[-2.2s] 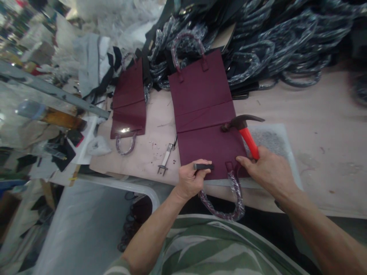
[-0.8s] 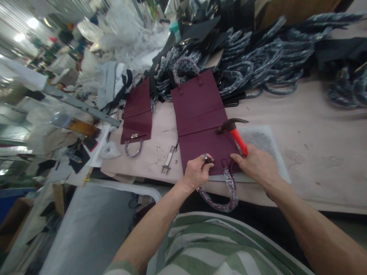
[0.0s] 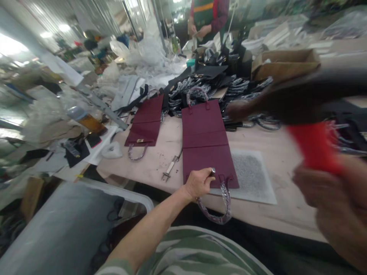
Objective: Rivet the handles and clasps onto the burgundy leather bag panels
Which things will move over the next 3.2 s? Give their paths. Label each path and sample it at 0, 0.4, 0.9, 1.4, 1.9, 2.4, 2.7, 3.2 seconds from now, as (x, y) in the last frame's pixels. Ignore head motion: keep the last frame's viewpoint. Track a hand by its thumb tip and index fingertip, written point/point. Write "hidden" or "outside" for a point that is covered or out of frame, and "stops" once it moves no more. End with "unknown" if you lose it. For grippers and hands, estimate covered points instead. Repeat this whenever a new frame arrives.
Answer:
red-handled claw hammer: (250, 172) (259, 175) (229, 169) stops
flat dark metal chisel: (213, 172) (212, 171) (174, 153) (156, 154) (155, 158) stops
slim round hole punch: (180, 154) (180, 154) (180, 154) (180, 154) (180, 155) (173, 145) (200, 162) (204, 167)
left hand: (212, 178)/(214, 175) (212, 177)/(214, 175) (182, 154)/(180, 154) (168, 161)/(166, 161) (178, 155)/(177, 154) (177, 143)/(175, 145) (202, 162)/(195, 161) (206, 169)/(203, 168)

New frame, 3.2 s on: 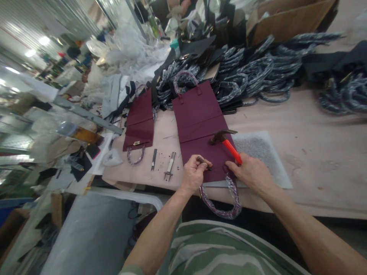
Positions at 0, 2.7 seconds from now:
red-handled claw hammer: (237, 157) (282, 143)
slim round hole punch: (203, 161) (213, 164)
left hand: (207, 162)/(203, 161) (215, 169)/(216, 169)
right hand: (228, 161)/(238, 163) (250, 158)/(255, 150)

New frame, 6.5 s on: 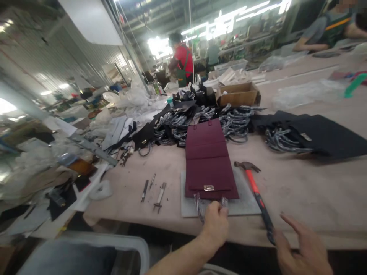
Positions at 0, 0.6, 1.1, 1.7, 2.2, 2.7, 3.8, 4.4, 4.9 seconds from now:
two-pronged steel punch: (161, 196) (161, 196) (161, 188) (161, 190) (173, 187) (177, 188) (179, 190) (183, 189) (183, 193)
left hand: (225, 206)/(226, 213) (243, 219)/(244, 217) (161, 195)/(161, 193) (162, 198)/(158, 199) (179, 188)/(178, 187) (183, 191)/(182, 186) (184, 192)/(185, 191) (188, 192)/(188, 191) (189, 195)/(188, 193)
right hand: (276, 223)/(278, 210) (219, 197)/(214, 185) (216, 197)/(212, 182) (211, 205)/(203, 191) (219, 202)/(207, 190) (218, 202)/(207, 189) (218, 202)/(207, 189) (217, 202)/(207, 190) (220, 196)/(218, 185)

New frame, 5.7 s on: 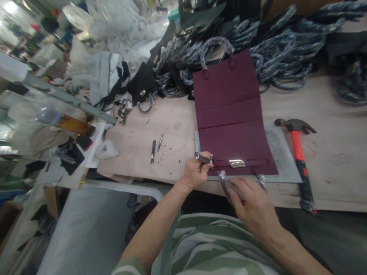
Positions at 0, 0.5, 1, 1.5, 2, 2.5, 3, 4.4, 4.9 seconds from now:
red-handled claw hammer: (299, 153) (299, 153) (308, 156) (331, 142) outside (324, 148) (301, 151) stops
two-pronged steel punch: (204, 159) (205, 159) (208, 157) (211, 158) (213, 156) (215, 160) (214, 158) (247, 151) (250, 152)
left hand: (211, 162)/(210, 161) (211, 164)/(212, 162) (213, 163)/(214, 161) (214, 164)/(216, 161) (215, 165)/(216, 163) (217, 165)/(217, 166) (215, 166)/(218, 162) (260, 159)/(259, 154) (263, 159)/(263, 155)
right hand: (229, 188)/(227, 183) (290, 165)/(302, 160) (299, 159)/(305, 169) (308, 146)/(312, 155) (318, 187)/(317, 191) unknown

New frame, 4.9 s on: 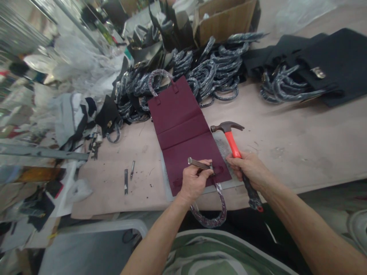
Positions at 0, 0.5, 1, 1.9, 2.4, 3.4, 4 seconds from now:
red-handled claw hammer: (236, 153) (237, 153) (248, 154) (266, 156) stops
two-pronged steel punch: (200, 164) (205, 164) (204, 168) (197, 162) (189, 162) (189, 163) (195, 165)
left hand: (210, 169)/(210, 165) (214, 169)/(214, 166) (213, 171)/(213, 168) (210, 167)/(208, 164) (201, 167)/(200, 165) (202, 168)/(201, 166) (207, 172)/(207, 169)

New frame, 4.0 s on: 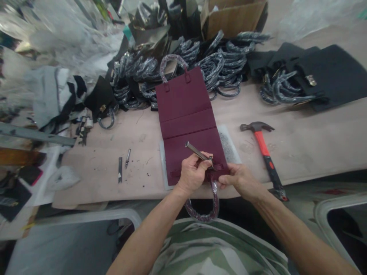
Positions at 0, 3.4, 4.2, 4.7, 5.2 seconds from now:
two-pronged steel punch: (199, 154) (151, 139) (137, 157) stops
left hand: (211, 161)/(211, 158) (161, 143)/(161, 150) (181, 175)/(182, 174) (177, 183)/(179, 182) (174, 184)/(171, 169)
right hand: (217, 179)/(217, 176) (217, 166)/(216, 152) (215, 169)/(208, 166) (219, 172)/(214, 175) (222, 169)/(222, 162)

